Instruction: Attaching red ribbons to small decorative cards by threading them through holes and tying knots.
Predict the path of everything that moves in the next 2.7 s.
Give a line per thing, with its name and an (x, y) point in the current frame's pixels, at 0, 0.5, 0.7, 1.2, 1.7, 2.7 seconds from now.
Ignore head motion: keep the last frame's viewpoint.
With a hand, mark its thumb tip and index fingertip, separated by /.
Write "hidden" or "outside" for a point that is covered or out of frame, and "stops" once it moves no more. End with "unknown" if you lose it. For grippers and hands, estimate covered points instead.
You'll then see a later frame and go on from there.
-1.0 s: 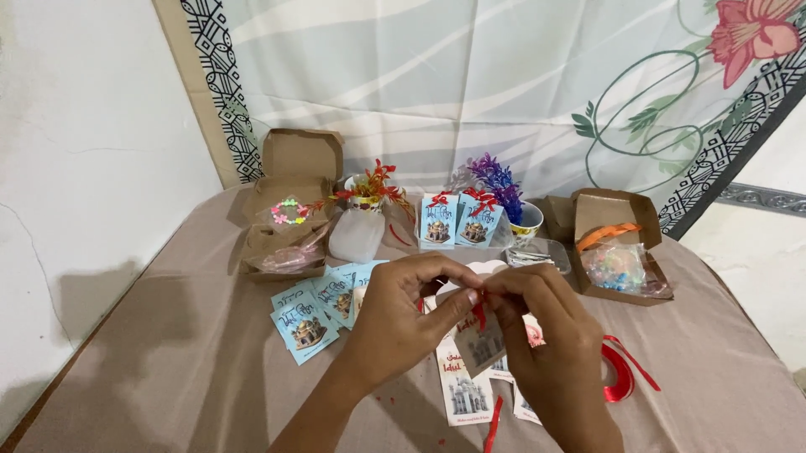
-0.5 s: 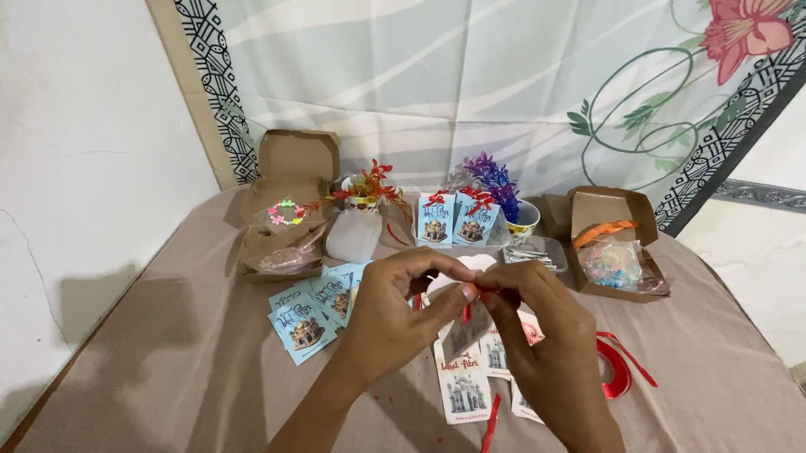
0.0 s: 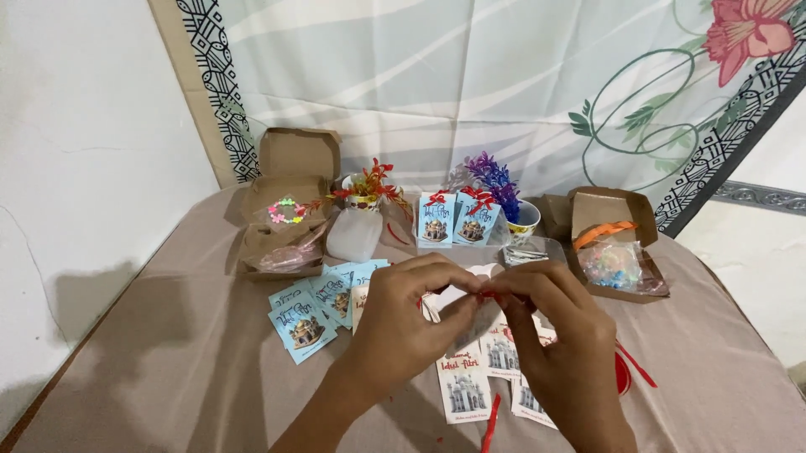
white decorative card: (463, 308) (462, 277) (465, 277) (483, 269) (488, 269) (469, 271)
short red ribbon piece: (485, 294) (486, 279) (490, 278) (495, 279) (500, 280) (481, 281)
left hand: (482, 299)/(489, 284) (482, 284)/(482, 276) (477, 287)/(485, 275) (483, 289)/(488, 278) (484, 294)/(490, 279) (474, 275)/(476, 270)
right hand: (506, 291)/(486, 285) (514, 285)/(517, 265) (512, 282)/(507, 272) (503, 285)/(503, 276) (505, 288)/(505, 271) (488, 281)/(487, 280)

